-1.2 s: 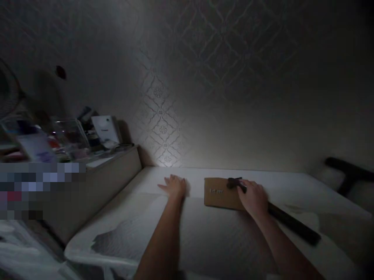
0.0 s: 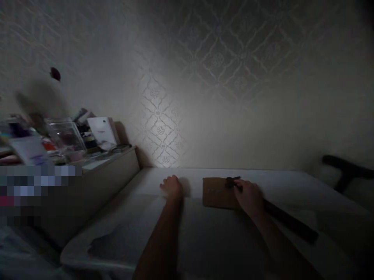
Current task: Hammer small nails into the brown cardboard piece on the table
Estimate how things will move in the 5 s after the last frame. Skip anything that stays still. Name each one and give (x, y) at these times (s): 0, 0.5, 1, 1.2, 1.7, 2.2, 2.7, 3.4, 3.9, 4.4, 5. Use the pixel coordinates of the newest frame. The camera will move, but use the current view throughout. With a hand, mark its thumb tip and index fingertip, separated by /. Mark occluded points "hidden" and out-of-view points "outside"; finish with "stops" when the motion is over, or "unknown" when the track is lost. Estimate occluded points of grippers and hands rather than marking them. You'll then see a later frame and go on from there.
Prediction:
black hammer: (266, 205) (266, 205) (266, 205) (266, 205) (266, 205) (266, 205) (266, 205) (266, 205) (270, 206) (253, 198) (253, 199)
right hand: (237, 186)/(235, 183) (229, 186)/(226, 183) (223, 187)/(221, 187) (224, 186)/(223, 188) (228, 185)/(225, 186) (229, 185)/(226, 186) (230, 186)/(226, 187) (232, 186)/(228, 186) (242, 189)/(245, 189) (231, 188)/(229, 183) (232, 188)/(230, 183)

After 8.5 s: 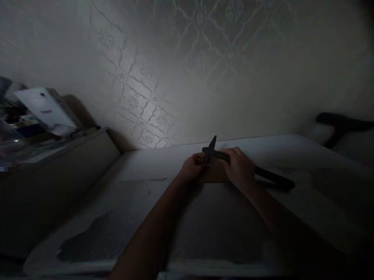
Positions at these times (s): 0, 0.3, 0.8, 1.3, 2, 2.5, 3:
black hammer: (247, 167) (247, 167) (247, 167) (247, 165) (246, 160) stops

